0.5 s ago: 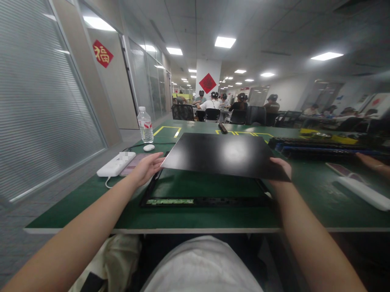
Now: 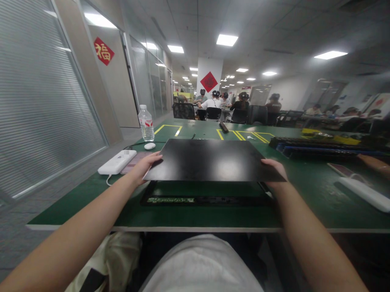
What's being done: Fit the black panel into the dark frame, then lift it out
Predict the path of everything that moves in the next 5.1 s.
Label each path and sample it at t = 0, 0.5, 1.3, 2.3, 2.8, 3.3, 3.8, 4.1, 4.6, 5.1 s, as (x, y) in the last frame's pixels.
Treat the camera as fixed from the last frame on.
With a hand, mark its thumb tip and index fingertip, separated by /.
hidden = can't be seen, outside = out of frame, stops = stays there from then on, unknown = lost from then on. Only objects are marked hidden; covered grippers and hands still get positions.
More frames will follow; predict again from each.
black flat panel: (214, 160) (206, 160) (207, 163) (201, 163) (202, 167) (203, 169) stops
left hand: (165, 158)/(168, 152) (161, 156)/(167, 149) (163, 160)/(166, 155) (161, 158)/(158, 151) (167, 163)/(161, 155) (169, 165)/(164, 158) (170, 165)/(165, 159) stops
right hand: (260, 162)/(258, 159) (253, 166)/(247, 163) (255, 165)/(247, 165) (256, 165)/(253, 159) (256, 164)/(256, 162) (257, 165)/(255, 165) stops

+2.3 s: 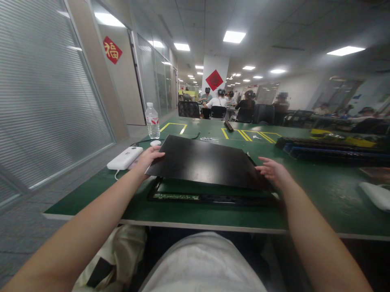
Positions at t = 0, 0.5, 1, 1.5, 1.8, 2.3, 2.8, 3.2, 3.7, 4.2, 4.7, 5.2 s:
black flat panel: (206, 161) (207, 166) (208, 168) (207, 168) (208, 168) (208, 168) (209, 168) (208, 168) (208, 168) (208, 168) (209, 168) (210, 173)
left hand: (166, 155)/(164, 148) (173, 160)/(167, 153) (174, 162)/(170, 155) (175, 162)/(171, 156) (176, 163)/(172, 157) (176, 164)/(172, 158) (176, 164)/(172, 158) (176, 164)/(172, 158) (176, 165)/(171, 158) (176, 164)/(171, 158) (174, 161)/(171, 155) (174, 168)/(170, 163)
right hand: (262, 165)/(258, 159) (262, 164)/(261, 162) (263, 165)/(261, 165) stops

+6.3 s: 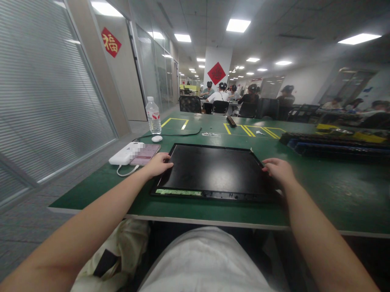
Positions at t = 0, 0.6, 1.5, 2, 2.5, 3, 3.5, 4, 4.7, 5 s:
left hand: (176, 165)/(174, 160) (185, 180)/(190, 170) (177, 189)/(187, 170) (172, 189)/(186, 170) (173, 187)/(186, 170) (174, 163)/(174, 159) (166, 164)/(174, 161) (165, 165)/(174, 163) (168, 162)/(175, 159) (169, 162)/(175, 156)

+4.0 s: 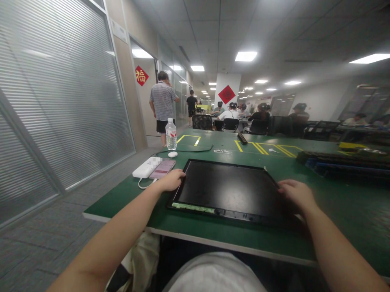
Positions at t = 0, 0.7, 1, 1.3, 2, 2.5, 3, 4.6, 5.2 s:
black flat panel: (226, 187) (224, 188) (224, 186) (224, 183) (223, 182) (223, 180) (225, 175) (293, 172) (293, 174)
left hand: (179, 180)/(187, 178) (182, 177)/(188, 174) (183, 177)/(188, 172) (185, 172)/(188, 163) (190, 173)/(188, 165) (189, 172)/(188, 162) (189, 166)/(190, 155) (187, 178)/(189, 174) (183, 180)/(189, 175)
right hand: (283, 187)/(278, 185) (284, 188)/(280, 186) (280, 188)/(276, 186) (279, 188)/(276, 186) (278, 188)/(274, 186) (277, 188)/(272, 184) (273, 182)/(273, 183) (315, 182)/(325, 181) (306, 187)/(315, 183)

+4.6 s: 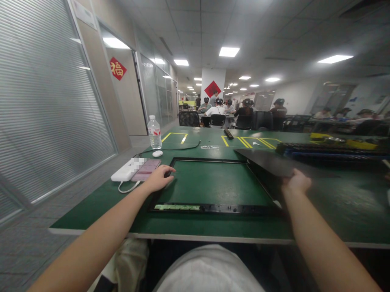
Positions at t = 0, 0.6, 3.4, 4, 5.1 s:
black flat panel: (272, 163) (273, 165) (229, 165) (214, 170) (208, 172)
left hand: (174, 177)/(175, 173) (169, 180)/(176, 174) (174, 166)/(176, 161) (168, 165)/(174, 157) (166, 168)/(166, 160)
right hand: (290, 170)/(299, 169) (284, 175)/(291, 171) unknown

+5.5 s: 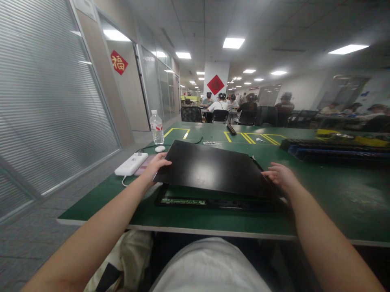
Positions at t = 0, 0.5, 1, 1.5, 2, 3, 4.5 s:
left hand: (172, 163)/(170, 155) (176, 166)/(173, 158) (176, 167)/(174, 160) (178, 168)/(176, 162) (181, 170)/(179, 163) stops

